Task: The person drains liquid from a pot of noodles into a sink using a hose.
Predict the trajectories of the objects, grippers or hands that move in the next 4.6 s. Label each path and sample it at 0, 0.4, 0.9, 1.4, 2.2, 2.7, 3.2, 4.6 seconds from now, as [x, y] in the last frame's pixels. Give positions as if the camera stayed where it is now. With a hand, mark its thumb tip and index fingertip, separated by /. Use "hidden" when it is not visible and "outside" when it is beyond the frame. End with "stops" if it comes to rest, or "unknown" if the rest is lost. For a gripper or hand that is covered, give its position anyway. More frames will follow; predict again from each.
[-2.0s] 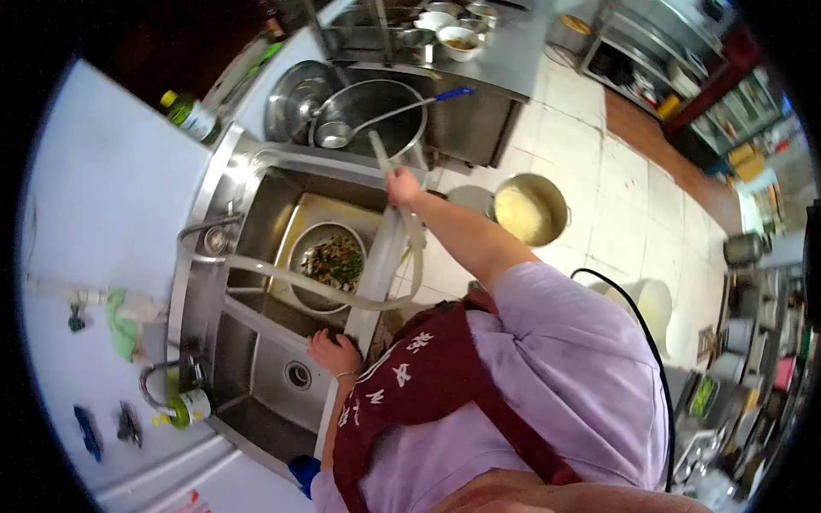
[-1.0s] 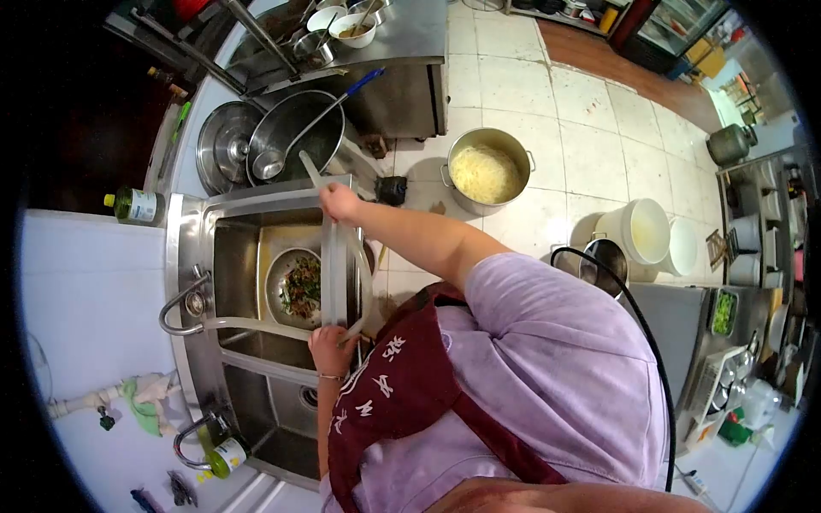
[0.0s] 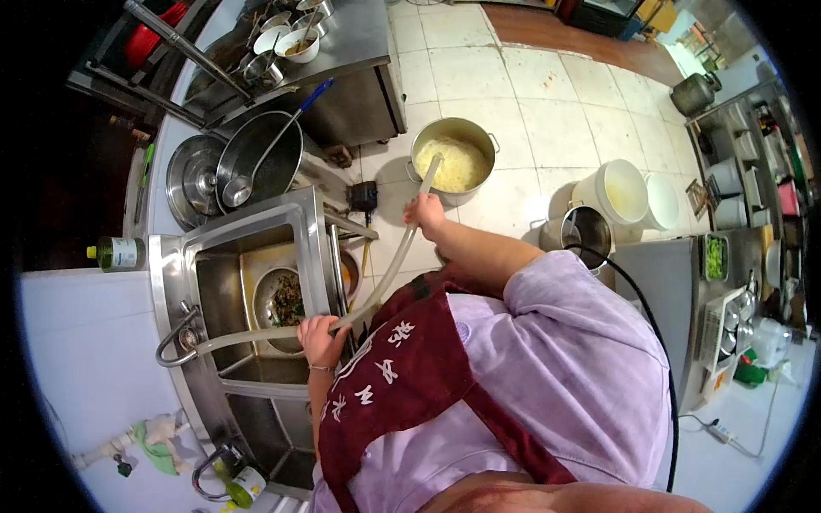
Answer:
translucent beige water hose: [359, 313] [354, 288] [365, 273] [371, 268] stops
left hand: [347, 328]/[335, 322] [343, 302]/[330, 295] [327, 287]/[286, 299] [331, 290]/[303, 295] stops
right hand: [419, 193]/[414, 201] [423, 183]/[417, 189] [430, 176]/[425, 182] stops

